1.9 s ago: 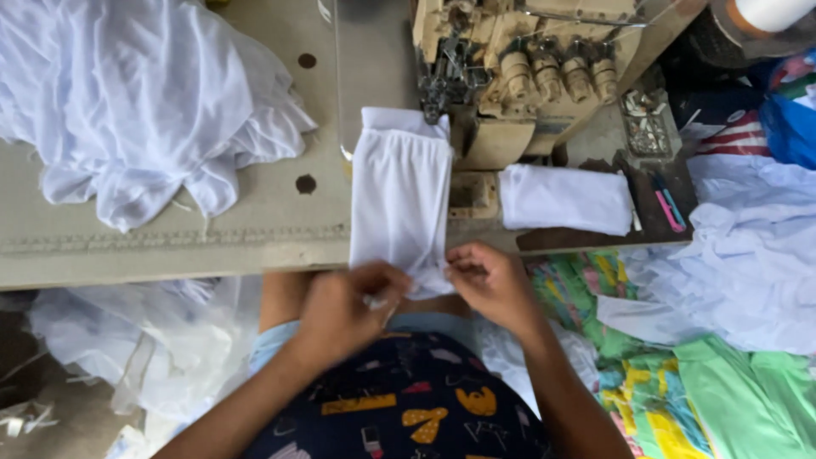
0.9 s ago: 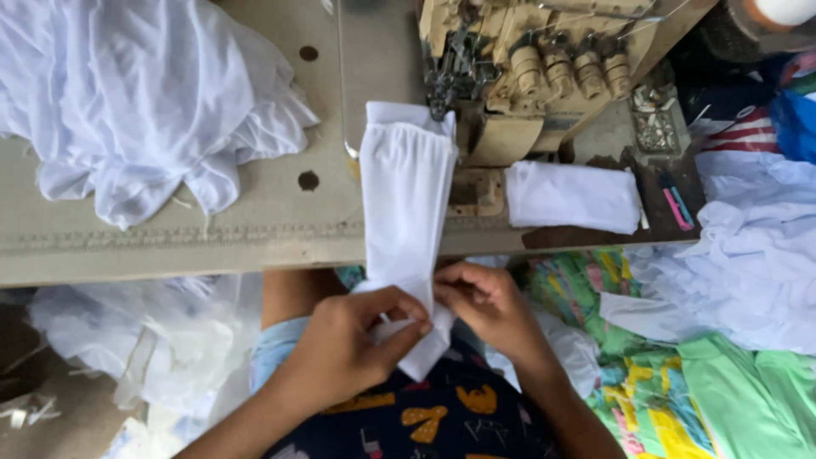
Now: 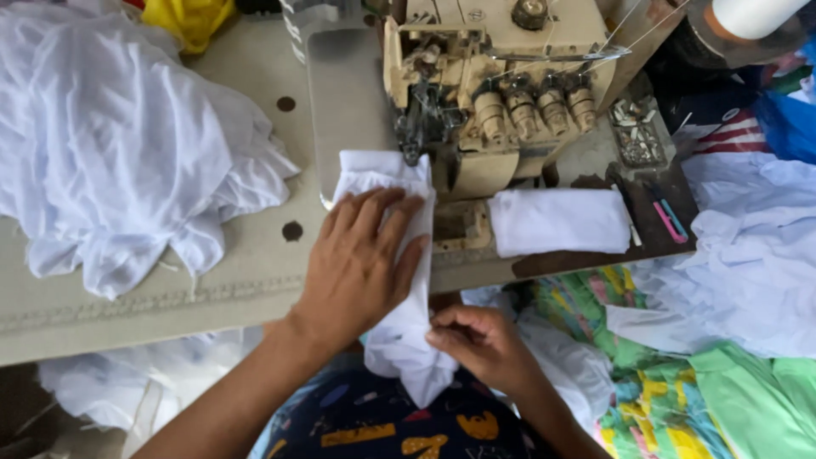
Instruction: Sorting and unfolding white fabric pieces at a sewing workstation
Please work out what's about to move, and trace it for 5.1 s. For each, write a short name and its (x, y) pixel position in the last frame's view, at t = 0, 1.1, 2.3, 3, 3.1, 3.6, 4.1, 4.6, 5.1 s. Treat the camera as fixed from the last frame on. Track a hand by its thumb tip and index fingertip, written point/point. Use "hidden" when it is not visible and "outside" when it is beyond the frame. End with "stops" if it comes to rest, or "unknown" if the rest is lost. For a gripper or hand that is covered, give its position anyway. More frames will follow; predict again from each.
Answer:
small white baby pants: (402, 283) (382, 187) (397, 199) (369, 188) (367, 181) (338, 107) (324, 193) (397, 281) hidden
left hand: (425, 238)/(420, 198) (381, 225)/(331, 187) (433, 238)/(441, 266) (316, 170)/(307, 173) (318, 149)/(305, 151) (267, 63)/(254, 63) (279, 280)/(302, 261) (248, 223)/(235, 194) (150, 258)/(155, 249)
right hand: (430, 337)/(430, 337) (450, 220)/(447, 218) (531, 282)/(549, 237) (454, 324)/(455, 322) (450, 311)/(448, 308) (425, 198)/(423, 185) (393, 283)/(396, 207) (501, 242)/(500, 223) (682, 346)/(706, 322)

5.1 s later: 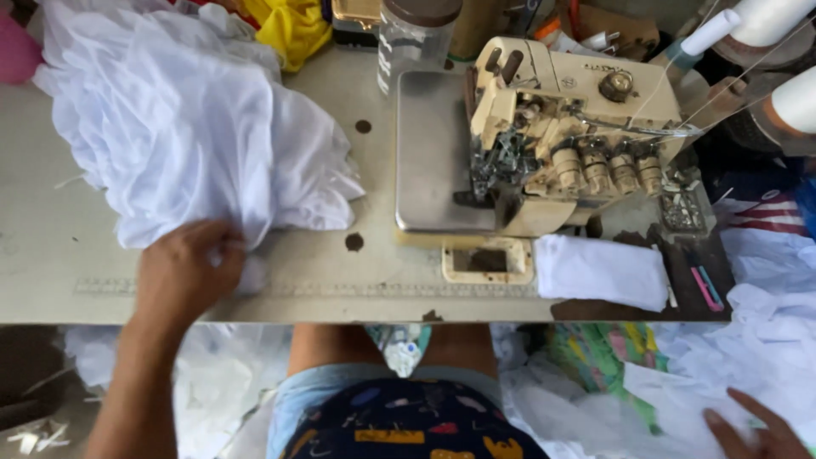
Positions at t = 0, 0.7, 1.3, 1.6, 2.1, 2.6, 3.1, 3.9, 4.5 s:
small white baby pants: (210, 179) (208, 170) (431, 385) (468, 364) (474, 351) (472, 318) (474, 316) (447, 289) (442, 273)
left hand: (229, 247)/(233, 239) (215, 138)/(208, 146) (402, 342)/(424, 332) (388, 338)/(441, 333) (410, 341)/(429, 330) (412, 362)/(413, 324) (479, 318)/(483, 327) (466, 245)/(446, 230) (452, 186)/(434, 184)
right hand: (709, 411)/(735, 392) (532, 373)/(529, 332) (525, 360)/(518, 333) (528, 380)/(548, 349) (566, 315)/(555, 303) (541, 270)/(538, 263) (496, 277)/(497, 273) (507, 249)/(500, 245) (499, 199)/(500, 199)

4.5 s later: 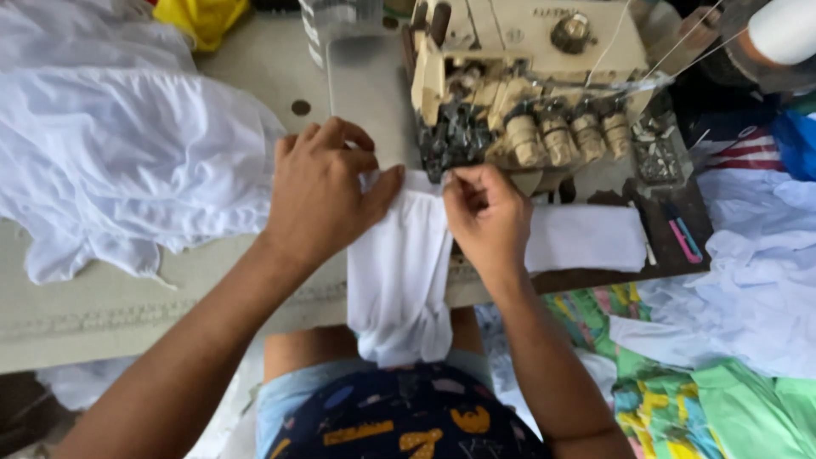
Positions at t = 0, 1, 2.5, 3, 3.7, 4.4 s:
small white baby pants: (400, 270) (409, 282) (407, 221) (403, 210) (411, 208) (403, 205)
left hand: (398, 174)/(379, 173) (433, 436)/(442, 411) (385, 134)/(379, 111) (398, 299)/(363, 278) (486, 364)/(512, 340) (371, 227)/(309, 216)
right hand: (455, 180)/(456, 179) (457, 352)/(450, 347) (451, 210)/(455, 225) (487, 282)/(485, 281) (516, 339)/(527, 281) (521, 320)/(524, 305)

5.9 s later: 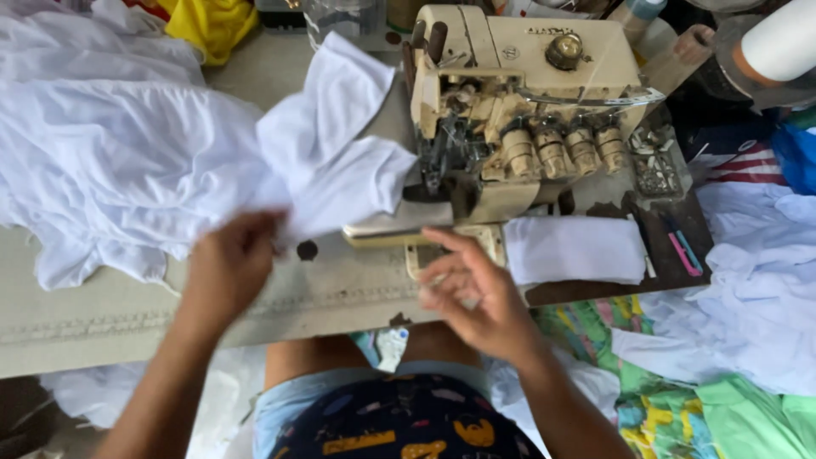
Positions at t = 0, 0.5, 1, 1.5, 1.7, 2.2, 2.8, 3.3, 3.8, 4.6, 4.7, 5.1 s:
small white baby pants: (331, 147) (413, 281) (615, 389) hidden hidden hidden hidden hidden hidden hidden hidden hidden
small white baby pants: hidden hidden (176, 166) (287, 397) (350, 455) (414, 413) (427, 349) (401, 341) (398, 323) (390, 273) (390, 275) (395, 265)
left hand: (272, 234)/(282, 216) (356, 324)/(380, 291) (127, 104)/(132, 83) (294, 454)/outside outside (261, 386)/(279, 368) (334, 421)/(329, 444) (449, 313)/(450, 302) (407, 302)/(388, 292) (393, 178)/(371, 175) (394, 179)/(370, 174) (427, 368)/(404, 362)
right hand: (425, 292)/(429, 232) (503, 236)/(500, 229) (771, 391)/(739, 384) (566, 387)/(574, 298) (396, 434)/(380, 333) (517, 341)/(521, 324) (496, 275)/(488, 267) (457, 282)/(451, 271) (451, 287)/(443, 278) (449, 189)/(460, 186) (449, 189)/(461, 187) (426, 316)/(428, 298)

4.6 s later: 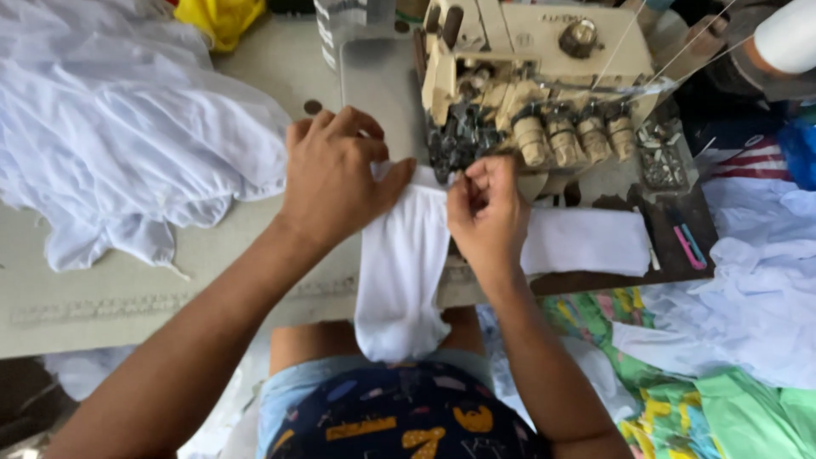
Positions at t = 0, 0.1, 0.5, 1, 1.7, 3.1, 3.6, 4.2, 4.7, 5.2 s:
small white baby pants: (403, 261) (403, 263) (408, 253) (409, 274) (412, 285) (410, 211) (408, 198) (409, 208) (419, 215) (433, 223)
left hand: (408, 167)/(386, 164) (409, 167)/(385, 163) (439, 354)/(417, 348) (413, 384)/(403, 383) (444, 432)/(462, 418) (384, 121)/(383, 95) (446, 306)/(448, 267) (406, 277)/(354, 249) (486, 376)/(491, 368) (479, 301)/(476, 329)
right hand: (462, 179)/(474, 176) (462, 179)/(475, 177) (437, 305)/(439, 287) (440, 350)/(451, 337) (453, 374)/(451, 362) (461, 197)/(468, 218) (476, 259)/(479, 251) (476, 335)/(484, 309) (504, 354)/(516, 314) (560, 318)/(577, 291)

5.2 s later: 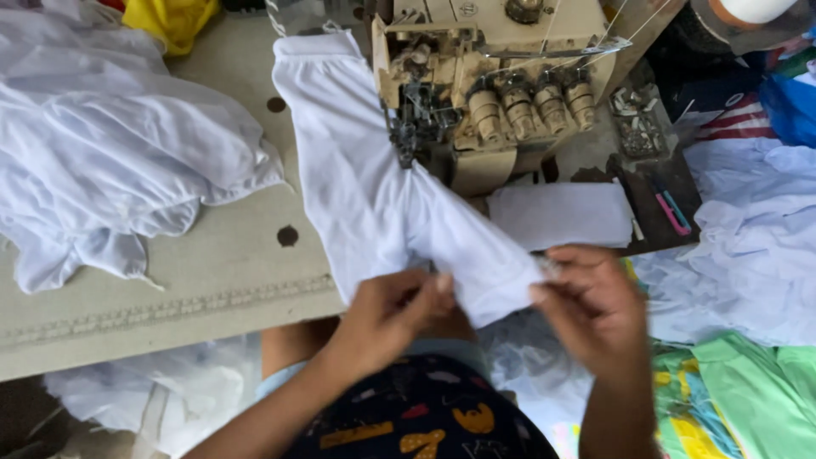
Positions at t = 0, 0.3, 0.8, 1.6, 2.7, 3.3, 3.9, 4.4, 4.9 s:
small white baby pants: (395, 204) (391, 191) (372, 187) (373, 196) (347, 132) (316, 169) (393, 286) hidden hidden
small white baby pants: hidden hidden hidden hidden hidden hidden (112, 147) (100, 176) (293, 407)
left hand: (445, 280)/(448, 308) (410, 218)/(413, 220) (333, 223)/(314, 170) (338, 214)/(338, 187) (308, 105)/(291, 94) (285, 252)/(293, 245) (217, 219)/(225, 183) (205, 234)/(219, 229) (201, 369)/(273, 331)
right hand: (532, 291)/(548, 262) (535, 276)/(549, 252) (497, 279)/(510, 261) (473, 327)/(483, 317) (428, 222)/(425, 210) (406, 279)/(401, 208) (497, 223)/(494, 223) (688, 320)/(741, 274) (439, 353)/(427, 308)

